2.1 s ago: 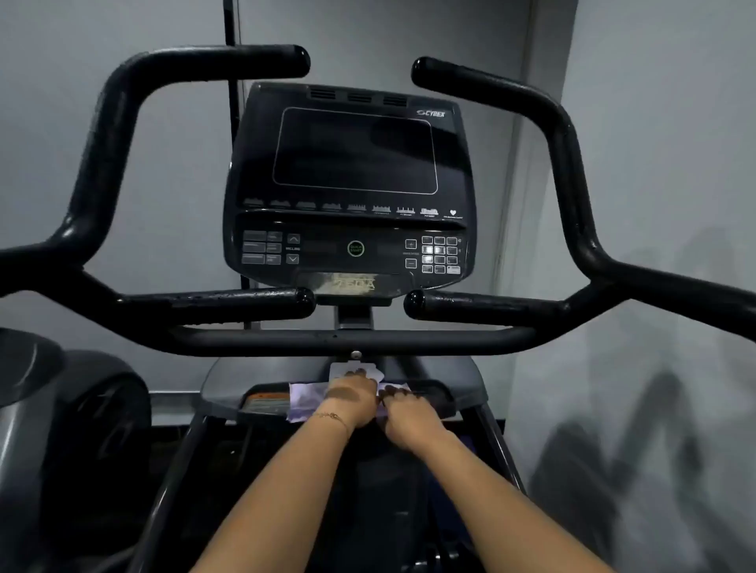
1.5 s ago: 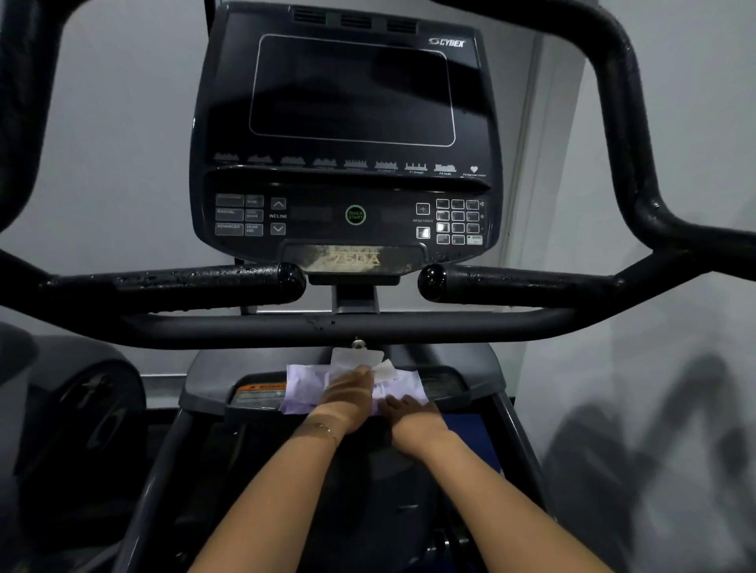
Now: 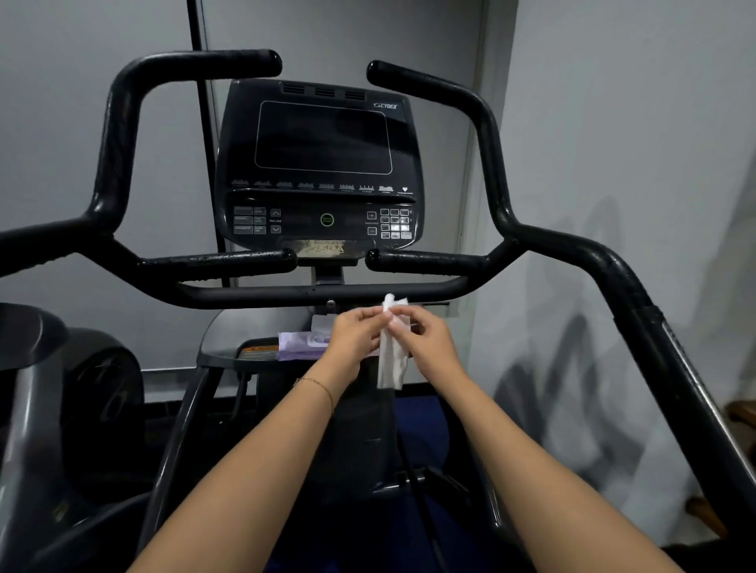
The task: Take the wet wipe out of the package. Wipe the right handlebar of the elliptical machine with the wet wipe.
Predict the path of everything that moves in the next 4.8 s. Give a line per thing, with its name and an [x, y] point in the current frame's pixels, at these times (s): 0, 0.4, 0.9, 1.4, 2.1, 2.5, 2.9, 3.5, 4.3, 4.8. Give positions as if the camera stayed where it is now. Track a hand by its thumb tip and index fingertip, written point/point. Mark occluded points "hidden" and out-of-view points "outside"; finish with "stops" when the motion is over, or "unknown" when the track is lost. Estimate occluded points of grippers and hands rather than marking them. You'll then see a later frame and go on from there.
white wet wipe: [392, 344] [427, 269] [399, 276] [410, 275] [421, 275] [453, 275] [462, 276] [463, 277] [416, 270] [411, 274]
left hand: [390, 317]/[392, 314] [366, 249]/[366, 230] [377, 262]/[377, 243] stops
right hand: [388, 321]/[386, 310] [423, 239]/[421, 236] [403, 275]/[399, 260] [408, 252]/[407, 255] [421, 249]/[415, 251] [454, 251]/[446, 256] [471, 258]/[460, 258] [488, 261]/[482, 252] [424, 280]/[426, 281] [408, 279]/[415, 276]

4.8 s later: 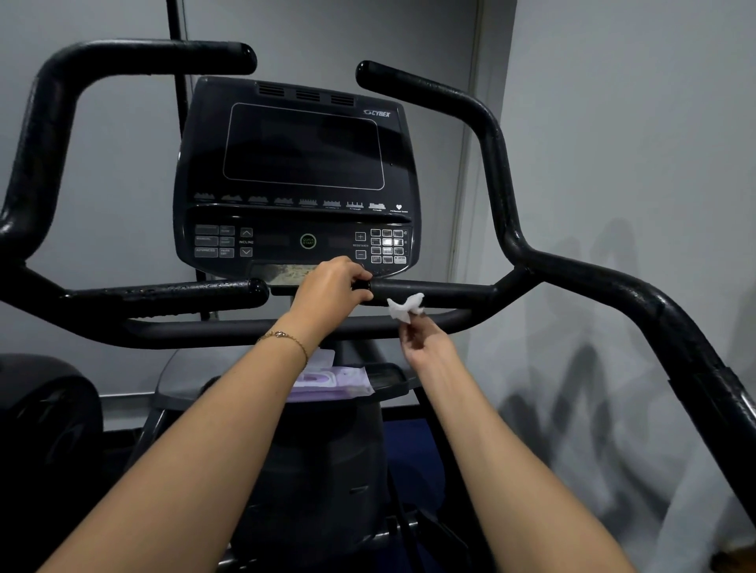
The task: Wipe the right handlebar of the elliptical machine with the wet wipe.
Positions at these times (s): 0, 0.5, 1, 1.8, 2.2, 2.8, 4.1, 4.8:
white wet wipe: [406, 307] [385, 322] [415, 297] [390, 291] [466, 312] [441, 300] [449, 103] [388, 66]
left hand: [370, 290]/[368, 271] [370, 289]/[367, 270] [370, 287]/[367, 269] [369, 286]/[366, 268] [366, 283]/[364, 269] [364, 286]/[362, 268] [340, 72]/[351, 51] [346, 89]/[367, 44]
right hand: [402, 313]/[411, 309] [386, 322]/[379, 314] [416, 297]/[414, 292] [393, 288]/[392, 288] [484, 292]/[469, 286] [440, 316]/[450, 311] [457, 102]/[455, 109] [398, 78]/[398, 49]

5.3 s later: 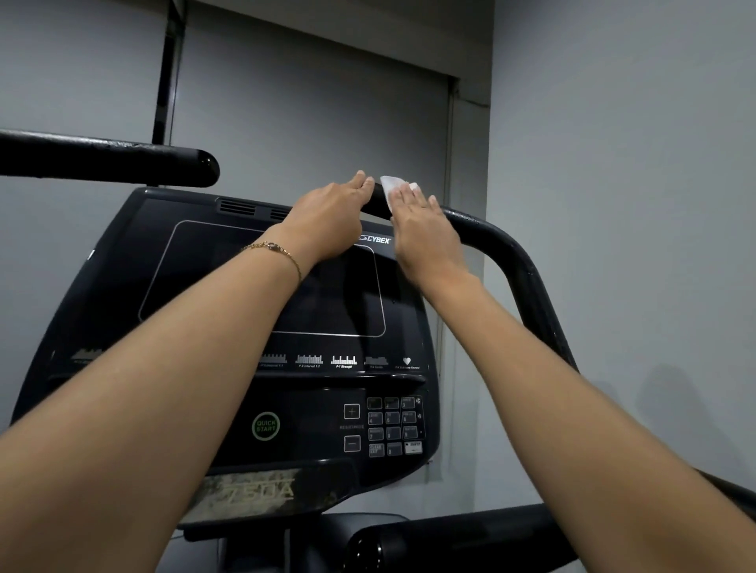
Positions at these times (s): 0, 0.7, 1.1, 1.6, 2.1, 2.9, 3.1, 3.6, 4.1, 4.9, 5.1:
white wet wipe: [397, 191] [432, 202] [494, 224] [478, 316] [380, 238] [512, 242] [519, 270] [542, 300] [533, 300] [559, 355] [555, 336]
left hand: [339, 205]/[371, 164] [342, 209]/[371, 166] [345, 204]/[367, 166] [347, 206]/[370, 164] [347, 204]/[367, 165] [413, 222]/[429, 182] [414, 221]/[430, 182] [413, 224]/[426, 186] [418, 230]/[422, 186] [452, 259]/[485, 214] [451, 259]/[485, 212]
right hand: [405, 214]/[401, 177] [437, 221]/[435, 186] [498, 250]/[501, 213] [483, 283]/[469, 289] [386, 244]/[371, 227] [500, 279]/[527, 240] [492, 306]/[528, 265] [492, 311]/[505, 269] [523, 342]/[541, 294] [542, 389]/[567, 341] [543, 373]/[562, 325]

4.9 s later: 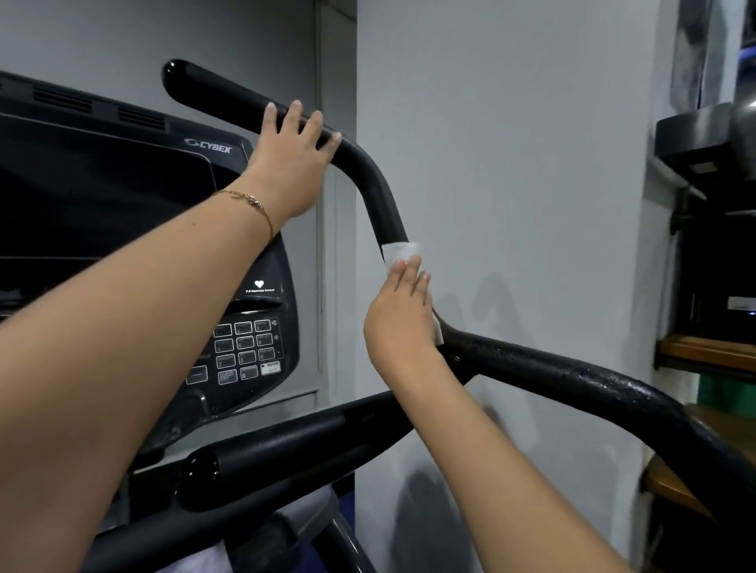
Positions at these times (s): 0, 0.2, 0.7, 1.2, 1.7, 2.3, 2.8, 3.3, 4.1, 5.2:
white wet wipe: [405, 265] [402, 247] [411, 246] [442, 276] [366, 261] [451, 304] [478, 324] [472, 323] [545, 350] [562, 344]
left hand: [304, 173]/[336, 122] [303, 173]/[336, 120] [301, 171]/[332, 118] [420, 250]/[409, 267] [364, 276]/[382, 289] [434, 311]/[437, 314] [456, 322]/[461, 321] [448, 323]/[456, 325] [509, 333]/[528, 336] [540, 350]/[538, 344]
right hand: [391, 296]/[412, 252] [391, 282]/[408, 237] [409, 289]/[426, 237] [432, 242]/[427, 242] [523, 364]/[508, 351] [515, 362]/[497, 349] [518, 361]/[508, 344] [518, 362]/[504, 338] [612, 391]/[609, 376] outside/[747, 524]

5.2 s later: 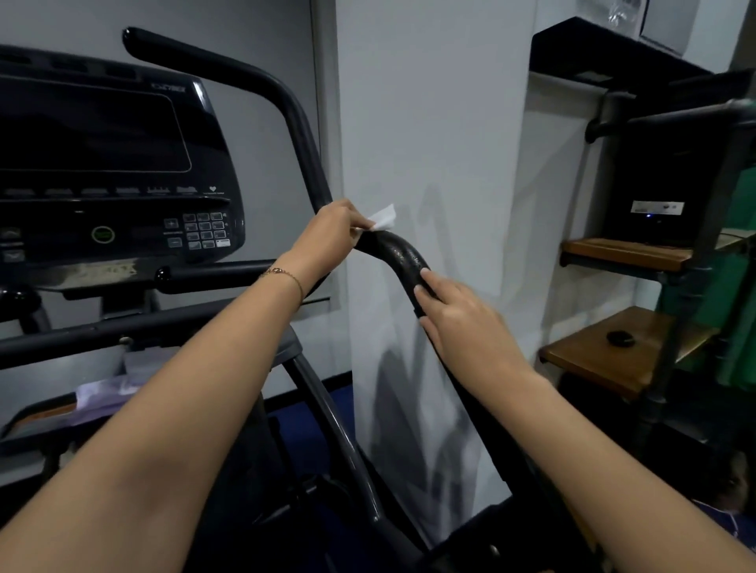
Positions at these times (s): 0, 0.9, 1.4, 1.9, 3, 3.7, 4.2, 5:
white wet wipe: [378, 221] [406, 229] [429, 250] [409, 243] [398, 275] [389, 266] [385, 257] [395, 291]
left hand: [356, 223]/[368, 222] [381, 227]/[391, 226] [416, 234]/[404, 242] [407, 240]/[399, 240] [352, 248]/[384, 229] [355, 245]/[389, 232] [394, 241]/[390, 242] [388, 281]/[398, 271]
right hand: [433, 339]/[427, 306] [432, 363]/[420, 313] [443, 368]/[422, 311] [438, 362]/[423, 311] [423, 265]/[431, 285] [409, 263]/[434, 263] [392, 250]/[418, 261] [422, 300]/[416, 275]

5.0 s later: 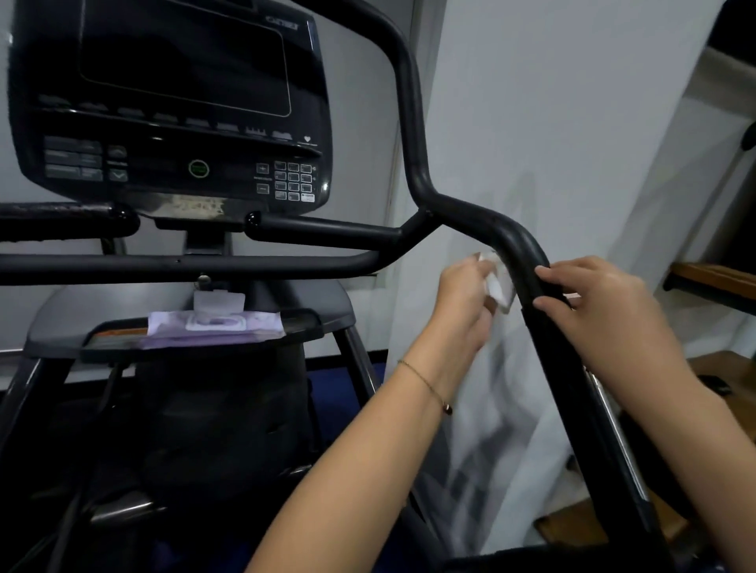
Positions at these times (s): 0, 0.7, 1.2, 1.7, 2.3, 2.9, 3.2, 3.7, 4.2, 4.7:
white wet wipe: [497, 281] [450, 239] [543, 256] [578, 295] [580, 339] [571, 294] [555, 315] [527, 287] [536, 355] [609, 356]
left hand: [491, 269]/[508, 260] [437, 232]/[449, 222] [537, 246]/[567, 229] [523, 246]/[551, 245] [499, 258]/[555, 228] [485, 253]/[550, 239] [488, 255]/[547, 238] [474, 263]/[546, 240] [478, 261]/[553, 235] [575, 303]/[538, 250]
right hand: [536, 298]/[533, 269] [535, 296]/[533, 267] [618, 248]/[620, 223] [595, 298]/[581, 272] [589, 343]/[575, 332] [590, 299]/[575, 291] [572, 343]/[558, 331] [552, 321]/[537, 311] [590, 396]/[583, 402] [621, 367]/[612, 339]

